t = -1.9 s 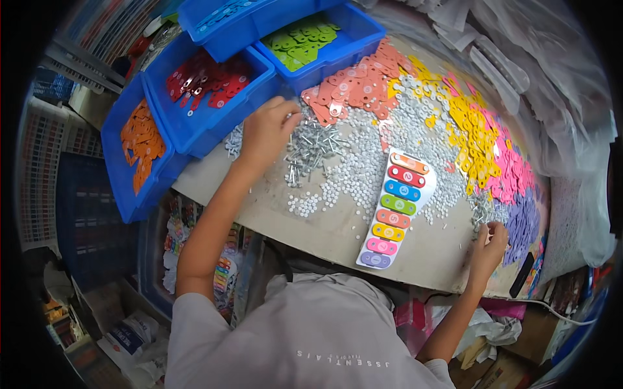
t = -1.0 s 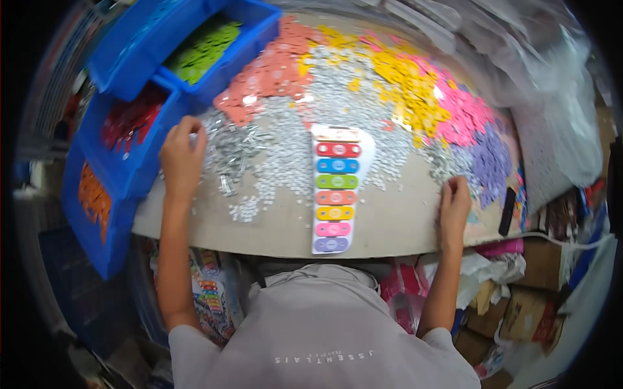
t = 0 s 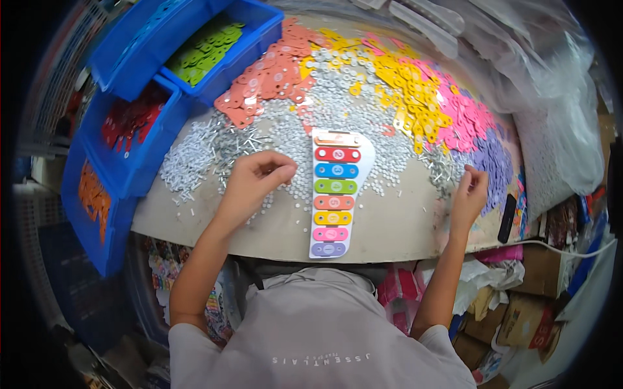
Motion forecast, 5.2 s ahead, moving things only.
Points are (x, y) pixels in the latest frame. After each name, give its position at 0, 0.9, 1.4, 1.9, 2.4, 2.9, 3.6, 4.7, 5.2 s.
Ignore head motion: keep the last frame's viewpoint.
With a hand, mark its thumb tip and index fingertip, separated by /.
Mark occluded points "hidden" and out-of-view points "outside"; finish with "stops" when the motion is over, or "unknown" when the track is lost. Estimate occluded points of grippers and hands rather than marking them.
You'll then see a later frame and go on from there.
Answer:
left hand: (293, 170)/(295, 166) (323, 167)/(315, 154) (335, 168)/(320, 145) (236, 132)/(234, 127) (208, 134)/(205, 134) (273, 165)/(275, 159) (320, 184)/(315, 170) (332, 183)/(319, 173) (216, 129)/(213, 128)
right hand: (464, 171)/(464, 172) (357, 166)/(363, 158) (355, 163)/(365, 147) (386, 177)/(395, 162) (440, 171)/(442, 167) (452, 172)/(455, 172) (360, 187)/(356, 186) (353, 182)/(352, 183) (383, 183)/(380, 185)

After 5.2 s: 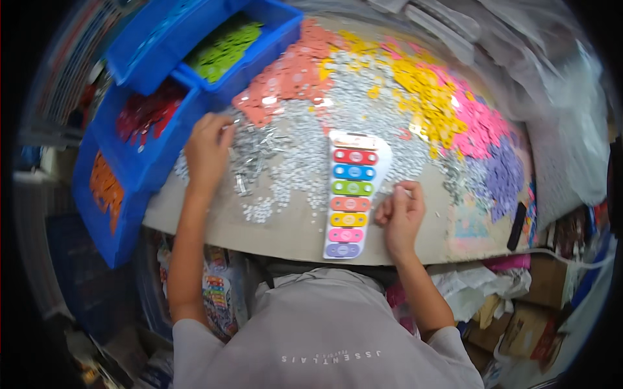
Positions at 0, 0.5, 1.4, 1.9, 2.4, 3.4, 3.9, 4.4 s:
left hand: (233, 128)/(229, 127) (214, 123)/(211, 123) (316, 195)/(323, 185) (335, 205)/(337, 204) (349, 205)/(334, 181) (229, 124)/(225, 121) (223, 127)/(220, 126) (220, 129)/(215, 131)
right hand: (397, 186)/(394, 188) (470, 181)/(472, 180) (448, 188)/(449, 183) (372, 204)/(374, 201) (366, 203)/(372, 210) (388, 207)/(384, 212) (463, 185)/(465, 184) (462, 184)/(464, 186)

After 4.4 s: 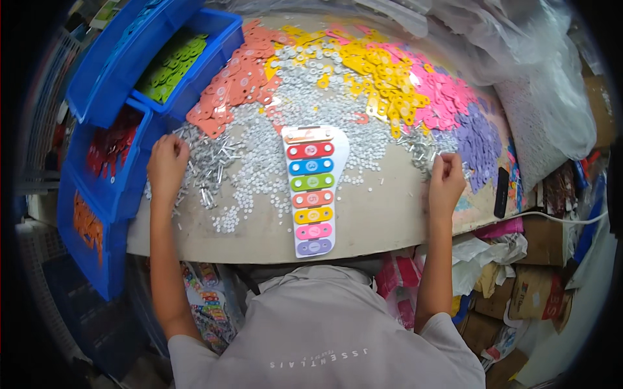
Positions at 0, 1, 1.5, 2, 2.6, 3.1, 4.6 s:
left hand: (184, 143)/(179, 146) (303, 216)/(303, 208) (315, 214)/(299, 183) (315, 215)/(303, 189) (179, 132)/(177, 129) (180, 143)/(178, 143) (308, 232)/(295, 203)
right hand: (437, 160)/(439, 162) (339, 215)/(343, 220) (334, 212)/(340, 209) (332, 209)/(333, 206) (357, 196)/(357, 196) (440, 142)/(442, 139) (336, 227)/(343, 228)

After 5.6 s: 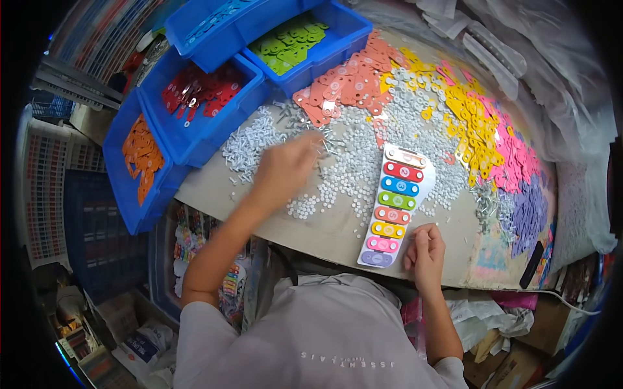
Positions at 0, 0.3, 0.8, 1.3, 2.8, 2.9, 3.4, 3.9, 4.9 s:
toy xylophone with colorful keys: (396, 206) (396, 206) (396, 206) (396, 206) (398, 207) (400, 207) (235, 253) (213, 239) hidden
left hand: (317, 156)/(320, 143) (269, 110)/(272, 103) (264, 114)/(259, 114) (323, 211)/(322, 205) (379, 255)/(374, 239) (379, 256)/(375, 239) (277, 270)/(251, 241) (227, 255)/(207, 252) (337, 234)/(343, 231)
right hand: (414, 231)/(411, 238) (414, 230)/(412, 234) (490, 198)/(492, 198) (486, 204)/(485, 206) (390, 255)/(390, 246) (391, 256)/(391, 247) (317, 299)/(313, 293) (371, 228)/(373, 229) (482, 123)/(492, 116)

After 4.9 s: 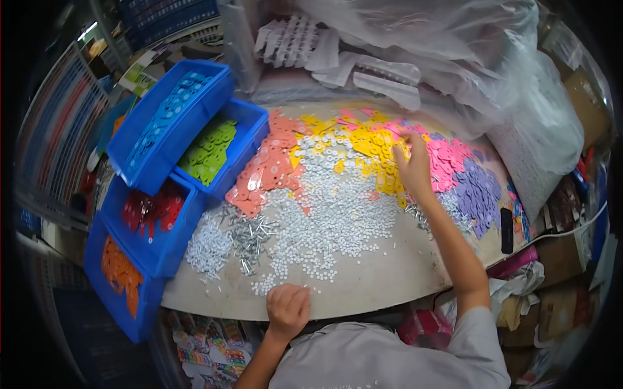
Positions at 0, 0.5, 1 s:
empty white plastic xylophone base: (386, 89) (383, 86) (337, 263)
left hand: (305, 295)/(307, 292) (300, 292)/(301, 289) (309, 299)/(290, 274)
right hand: (397, 148)/(404, 137) (415, 99)/(412, 102) (357, 211)/(353, 215)

